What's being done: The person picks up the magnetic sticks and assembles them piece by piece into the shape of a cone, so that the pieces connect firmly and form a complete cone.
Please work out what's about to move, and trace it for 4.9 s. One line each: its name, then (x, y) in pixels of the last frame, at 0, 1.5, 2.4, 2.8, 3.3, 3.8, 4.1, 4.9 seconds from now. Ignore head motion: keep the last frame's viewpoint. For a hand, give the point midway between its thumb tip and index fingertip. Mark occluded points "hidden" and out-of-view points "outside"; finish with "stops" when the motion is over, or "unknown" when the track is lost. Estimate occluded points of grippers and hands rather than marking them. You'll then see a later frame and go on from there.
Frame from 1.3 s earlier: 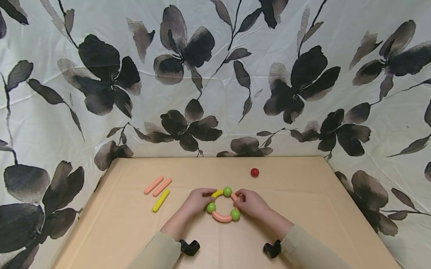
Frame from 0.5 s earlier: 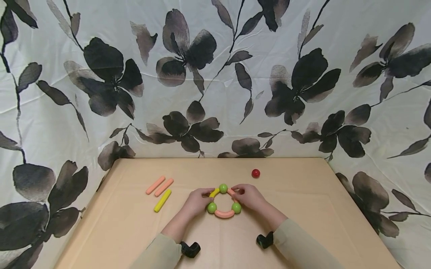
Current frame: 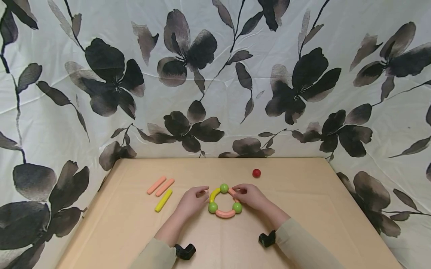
straight yellow magnetic stick: (164, 200) (166, 199) (175, 192) (186, 186) (206, 180) (221, 179) (224, 179) (226, 180)
left hand: (207, 192) (165, 200) (175, 190) (186, 185) (205, 178) (220, 177) (224, 178) (223, 176)

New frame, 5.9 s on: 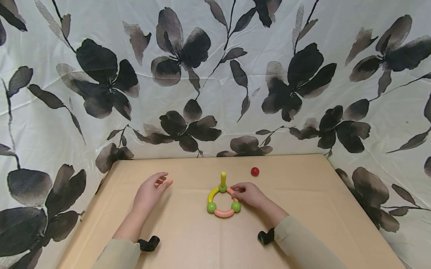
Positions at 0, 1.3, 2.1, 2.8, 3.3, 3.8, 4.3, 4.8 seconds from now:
straight pink magnetic stick: (166, 185) (166, 188) (180, 191) (199, 191) (210, 193) (214, 195) stops
left hand: (167, 179) (167, 186) (182, 190) (199, 189) (210, 193) (213, 195) (211, 195) (210, 207)

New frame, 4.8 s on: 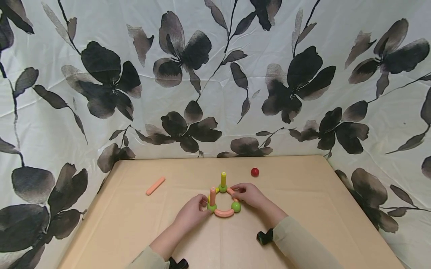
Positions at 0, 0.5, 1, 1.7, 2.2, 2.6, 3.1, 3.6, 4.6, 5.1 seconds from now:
straight yellow magnetic stick: (224, 179) (224, 180) (230, 181) stops
straight pink magnetic stick: (213, 196) (212, 196) (212, 191) (210, 182) stops
straight pink magnetic stick: (156, 186) (156, 186) (156, 186) (156, 186) (156, 186) (157, 185) (158, 185) (158, 184) (168, 186) (188, 193)
left hand: (209, 208) (209, 209) (207, 201) (204, 191) (188, 186) (167, 182) (160, 180) (157, 184) (169, 184) (189, 191)
right hand: (230, 193) (229, 195) (231, 199) (228, 204) stops

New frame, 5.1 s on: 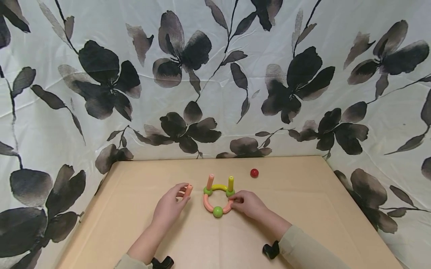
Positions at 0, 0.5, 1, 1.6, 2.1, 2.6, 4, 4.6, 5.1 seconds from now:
straight pink magnetic stick: (187, 194) (211, 191) (220, 193) stops
red magnetic ball: (255, 173) (255, 173) (255, 173) (255, 173) (255, 173) (255, 173) (254, 167) (253, 167) (249, 164)
left hand: (188, 191) (211, 189) (220, 191) (217, 192) (207, 196) stops
right hand: (228, 204) (229, 199) (229, 199) (229, 200) (229, 200) (229, 200) (254, 167) (251, 168) (247, 164)

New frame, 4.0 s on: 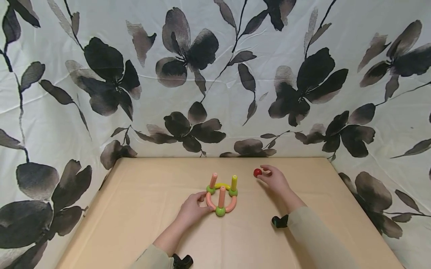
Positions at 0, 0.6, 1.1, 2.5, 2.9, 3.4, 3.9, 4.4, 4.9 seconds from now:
red magnetic ball: (258, 173) (258, 172) (253, 169) (236, 175) (236, 175) (236, 172) (233, 173) (228, 173) (225, 175)
left hand: (210, 202) (210, 202) (210, 202) (210, 202) (208, 201) (205, 190) (213, 179) (219, 180) (219, 181)
right hand: (258, 172) (255, 172) (251, 169) (234, 175) (233, 175) (234, 173) (230, 174) (225, 175) (221, 176)

